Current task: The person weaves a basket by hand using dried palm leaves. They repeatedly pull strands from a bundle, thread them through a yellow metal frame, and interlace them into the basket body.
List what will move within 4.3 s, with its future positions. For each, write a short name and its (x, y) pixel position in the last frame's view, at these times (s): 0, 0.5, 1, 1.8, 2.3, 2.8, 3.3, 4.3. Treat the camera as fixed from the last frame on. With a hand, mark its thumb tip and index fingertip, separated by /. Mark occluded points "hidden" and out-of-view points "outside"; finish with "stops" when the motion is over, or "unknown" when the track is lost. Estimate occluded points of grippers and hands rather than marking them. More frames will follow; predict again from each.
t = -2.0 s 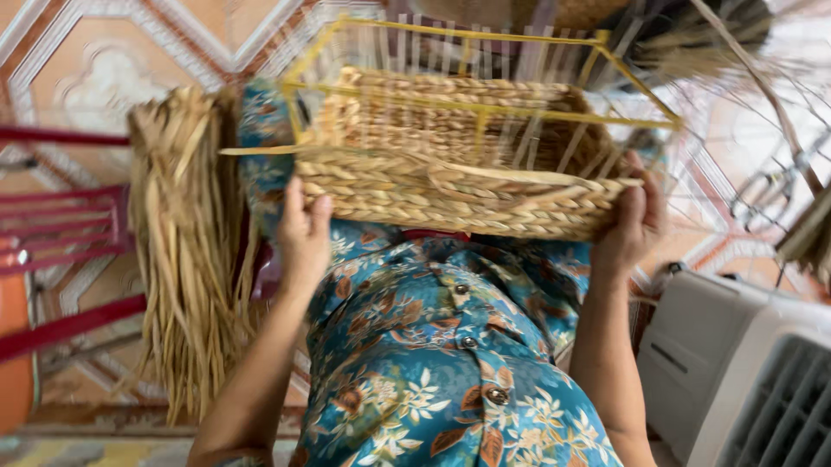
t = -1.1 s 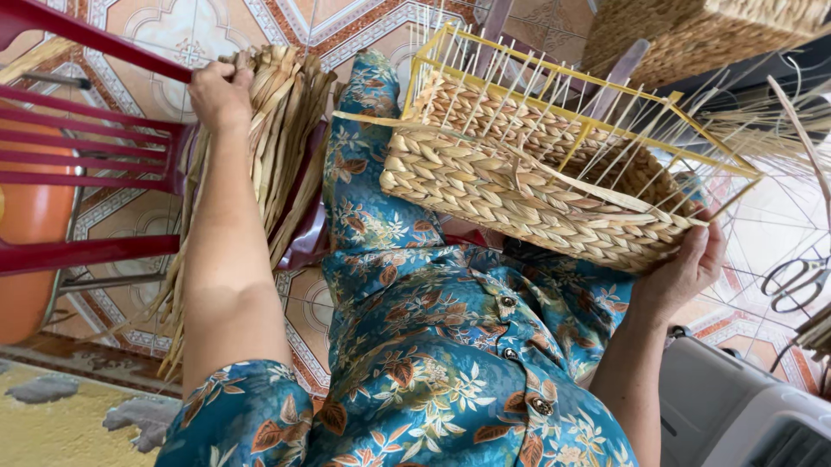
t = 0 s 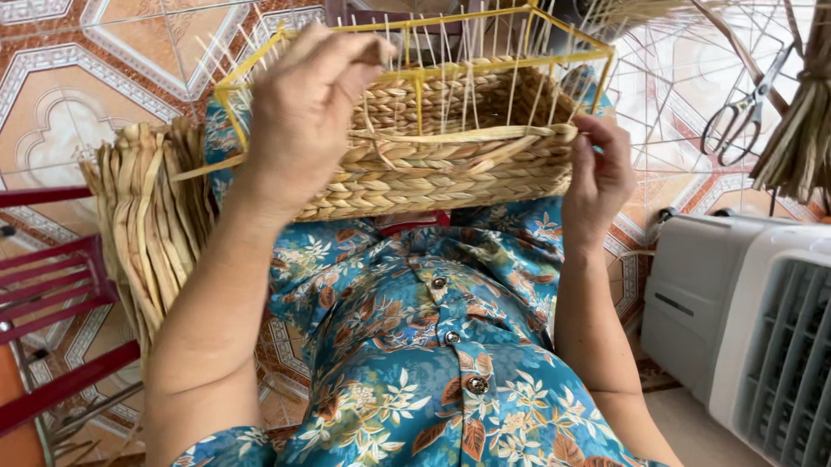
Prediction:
woven basket with yellow metal frame: (415, 127) (411, 123) (410, 121) (409, 116) (416, 116) (403, 114) stops
dried palm leaf strand: (370, 54) (369, 188) (368, 185) (355, 202) (443, 135) (318, 226) (466, 141) (358, 120)
left hand: (388, 74)/(392, 58) (526, 130)/(524, 119) (519, 137)/(514, 121) (482, 147)/(499, 120) (464, 114)/(444, 102) (500, 112)/(498, 117) (466, 135)/(456, 120) (470, 137)/(463, 143)
right hand: (580, 135)/(580, 119) (538, 126)/(545, 121) (534, 152)/(543, 148) (535, 97)/(541, 97) (500, 118)/(504, 110) (510, 115)/(508, 109) (504, 114)/(513, 109) (489, 120)/(495, 109)

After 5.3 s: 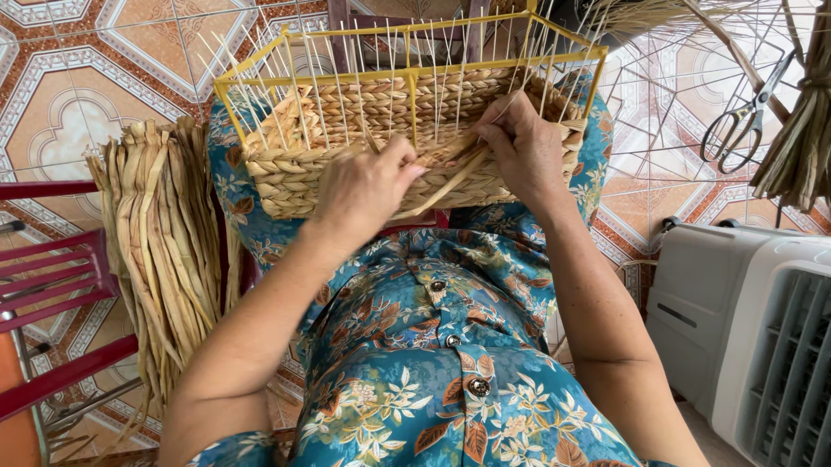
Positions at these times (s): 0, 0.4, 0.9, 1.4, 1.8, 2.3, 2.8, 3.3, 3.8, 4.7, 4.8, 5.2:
dried palm leaf strand: (435, 158) (444, 158) (326, 206) (374, 105) (447, 41) (333, 107) (337, 112) (341, 116) (353, 104) (403, 63) (370, 60) (288, 163)
left hand: (418, 166)/(405, 163) (439, 174)/(420, 143) (449, 141)/(448, 133) (444, 183)/(418, 176) (466, 124)/(463, 132) (429, 157)/(423, 150) (438, 187)/(423, 158) (379, 181)/(370, 171) (430, 135)/(425, 137) (447, 134)/(446, 140) (447, 125)/(447, 134) (422, 155)/(408, 121)
right hand: (481, 126)/(490, 120) (479, 123)/(490, 118) (479, 144)/(477, 124) (464, 136)/(468, 129) (478, 134)/(477, 125) (462, 147)/(455, 137) (469, 127)/(472, 118) (447, 160)/(439, 140) (457, 142)/(461, 129) (470, 136)/(469, 125) (468, 133)/(467, 125) (452, 145)/(443, 138)

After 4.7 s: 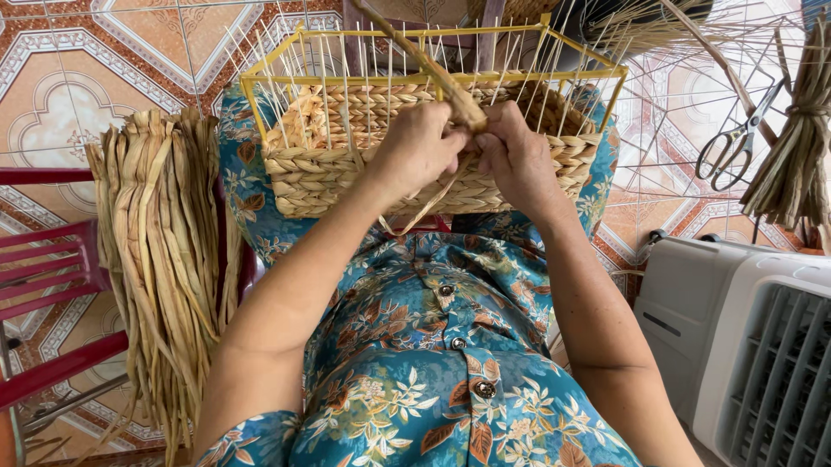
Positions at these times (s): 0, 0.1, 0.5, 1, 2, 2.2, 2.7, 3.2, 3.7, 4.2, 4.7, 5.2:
woven basket with yellow metal frame: (431, 125) (431, 125) (434, 128) (436, 125) (440, 126) (439, 126) (440, 128) (433, 129) (450, 133) (458, 141) (459, 137) (446, 131)
dried palm leaf strand: (422, 58) (390, 53) (302, 150) (376, 160) (373, 65) (373, 63) (425, 108) (405, 149) (322, 161) stops
dried palm leaf strand: hidden hidden hidden hidden hidden hidden hidden hidden hidden hidden (136, 174) (371, 237)
left hand: (461, 131)/(459, 137) (463, 121)/(462, 131) (438, 149)/(426, 115) (340, 168)/(324, 176) (442, 178)/(436, 160) (435, 158)/(434, 153) (423, 124)/(432, 111) (406, 154)/(411, 147) (192, 176)/(176, 169) (169, 201)/(157, 203) (134, 188)/(138, 186) (352, 247)/(356, 237)
right hand: (483, 135)/(483, 123) (481, 131)/(480, 124) (465, 142)/(456, 135) (458, 136)/(467, 130) (459, 134)/(467, 123) (462, 132)/(472, 118) (450, 137)/(452, 136) (558, 133)/(551, 126) (633, 148)/(633, 141) (628, 151)/(627, 149) (619, 152)/(617, 147) (436, 228)/(437, 214)

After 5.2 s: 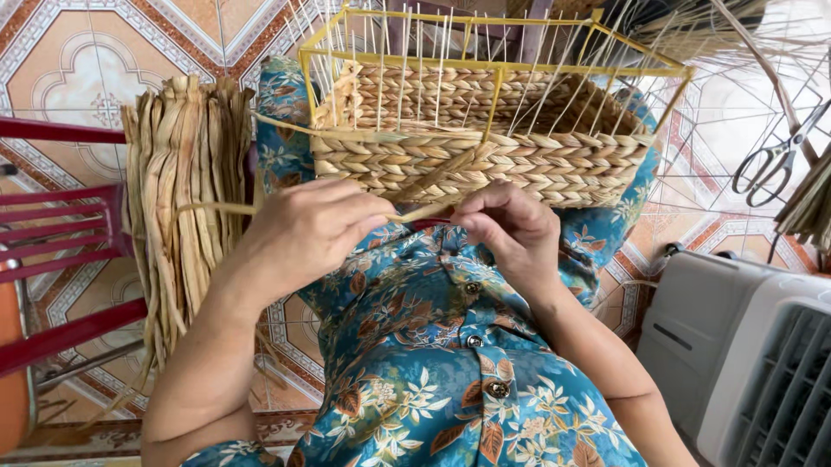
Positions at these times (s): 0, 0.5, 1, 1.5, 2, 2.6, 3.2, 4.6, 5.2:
dried palm leaf strand: (370, 135) (370, 135) (370, 135) (370, 135) (370, 135) (426, 137) (331, 123) (384, 93) (431, 36)
dried palm leaf strand: (403, 215) (311, 167) (321, 162) (319, 160) (320, 160) (253, 165) (306, 161) (268, 151) (327, 125)
left hand: (384, 222)/(390, 213) (424, 187)/(427, 171) (477, 144)/(469, 138) (476, 126)/(464, 127) (482, 162)/(466, 137) (430, 122)/(425, 107) (474, 106)/(469, 115) (443, 138)/(420, 131) (441, 110)/(448, 113)
right hand: (467, 213)/(469, 198) (475, 191)/(481, 182) (502, 133)/(508, 120) (497, 129)/(506, 118) (499, 133)/(505, 120) (465, 128)/(467, 108) (489, 123)/(486, 117) (457, 128)/(459, 118) (470, 121)/(470, 112)

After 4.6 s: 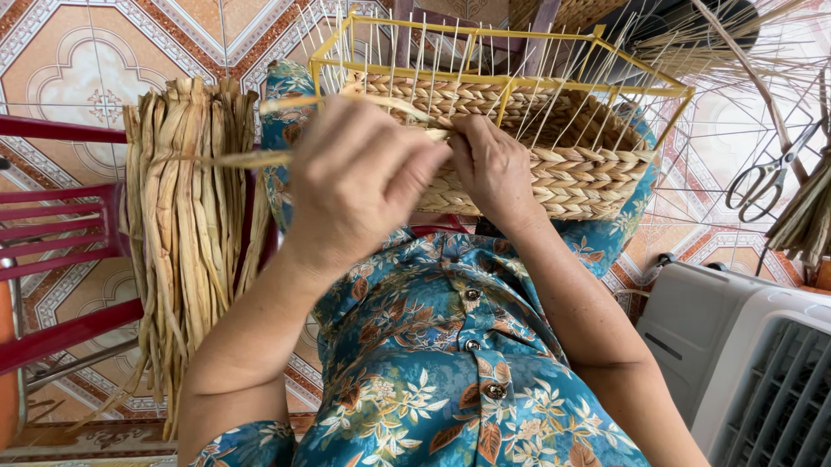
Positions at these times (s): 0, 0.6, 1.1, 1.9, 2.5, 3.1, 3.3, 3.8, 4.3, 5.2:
dried palm leaf strand: (383, 102) (432, 46) (304, 149) hidden hidden hidden hidden hidden hidden hidden
dried palm leaf strand: (266, 158) (326, 131) (277, 131) (259, 120) (282, 130) (277, 176) (269, 179) (365, 139) (384, 40) (276, 169)
left hand: (442, 150)/(419, 142) (440, 119)/(448, 122) (427, 145)/(422, 129) (388, 150)/(392, 140) (423, 130)/(409, 130) (385, 130)/(378, 124) (388, 150)/(371, 135) (383, 144)/(383, 130) (410, 118)/(411, 123) (368, 169)/(359, 135)
right hand: (456, 137)/(458, 127) (469, 130)/(469, 121) (450, 144)/(443, 129) (431, 140)/(429, 116) (443, 131)/(447, 122) (441, 133)/(435, 129) (436, 125)/(439, 121) (410, 145)/(409, 127) (432, 128)/(432, 120) (413, 123)/(418, 114)

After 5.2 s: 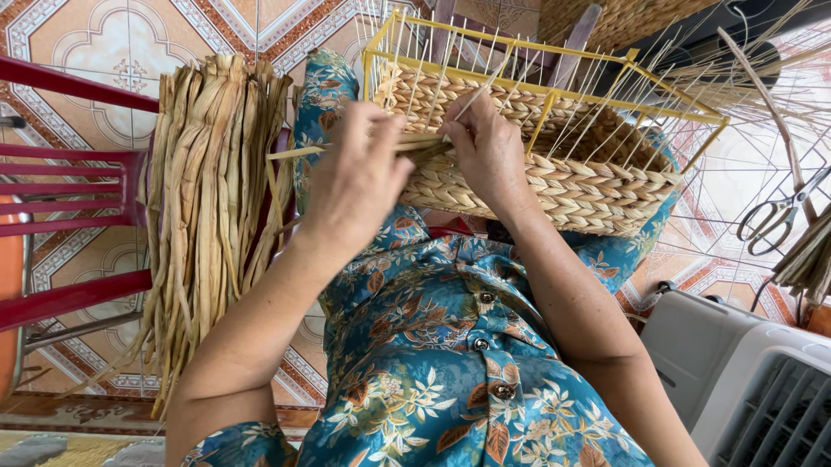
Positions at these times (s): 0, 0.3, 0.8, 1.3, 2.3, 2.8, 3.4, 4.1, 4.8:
dried palm leaf strand: (312, 150) (321, 137) (298, 126) (404, 166) (256, 102) (427, 36) (275, 153) (354, 145) (276, 136)
left hand: (402, 160)/(399, 126) (404, 151)/(417, 136) (426, 125)/(419, 132) (394, 138)/(382, 124) (399, 140)/(382, 126) (410, 96)/(411, 110) (358, 131)/(344, 131) (359, 124)/(349, 110) (377, 133)/(370, 110)
right hand: (450, 121)/(456, 112) (459, 121)/(463, 117) (443, 123)/(446, 115) (436, 126)/(434, 118) (411, 129)/(415, 116) (430, 118)/(427, 109) (413, 119)/(421, 110) (394, 127)/(394, 113) (399, 118)/(398, 115)

